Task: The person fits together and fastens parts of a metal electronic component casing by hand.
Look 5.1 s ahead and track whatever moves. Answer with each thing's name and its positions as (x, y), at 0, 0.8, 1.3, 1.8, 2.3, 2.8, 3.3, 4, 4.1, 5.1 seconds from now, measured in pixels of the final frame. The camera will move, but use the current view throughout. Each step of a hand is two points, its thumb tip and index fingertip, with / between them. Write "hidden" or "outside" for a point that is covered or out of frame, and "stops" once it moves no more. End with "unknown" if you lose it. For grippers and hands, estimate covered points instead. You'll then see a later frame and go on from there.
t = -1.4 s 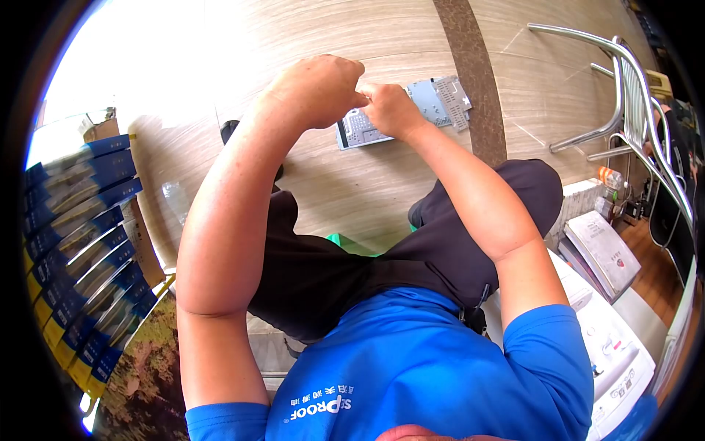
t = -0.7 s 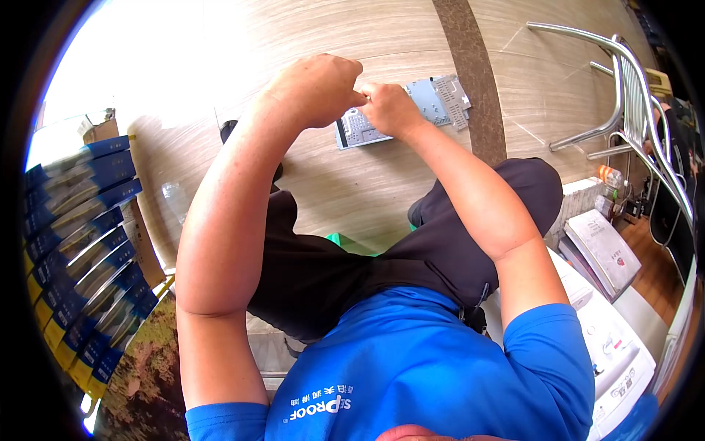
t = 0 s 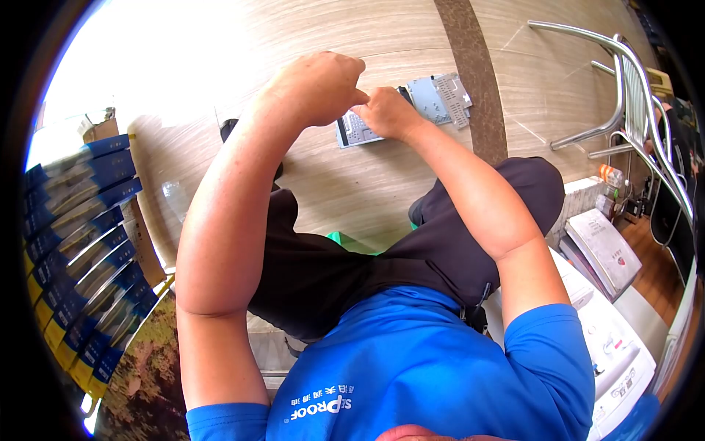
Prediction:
right hand: (348, 109)/(355, 109) (361, 106)/(363, 105) (368, 103)/(363, 100) (375, 94)/(373, 94) (369, 97)/(369, 99) (368, 95)/(371, 99) (369, 94)/(376, 98) (366, 95)/(373, 99) stops

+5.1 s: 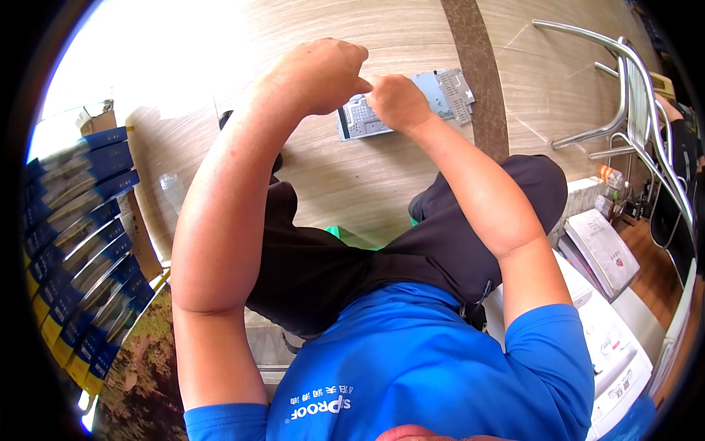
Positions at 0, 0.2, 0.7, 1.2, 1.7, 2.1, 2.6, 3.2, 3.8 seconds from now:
right hand: (369, 91)/(376, 94) (363, 95)/(369, 96) (354, 95)/(366, 94) (353, 98)/(358, 92) stops

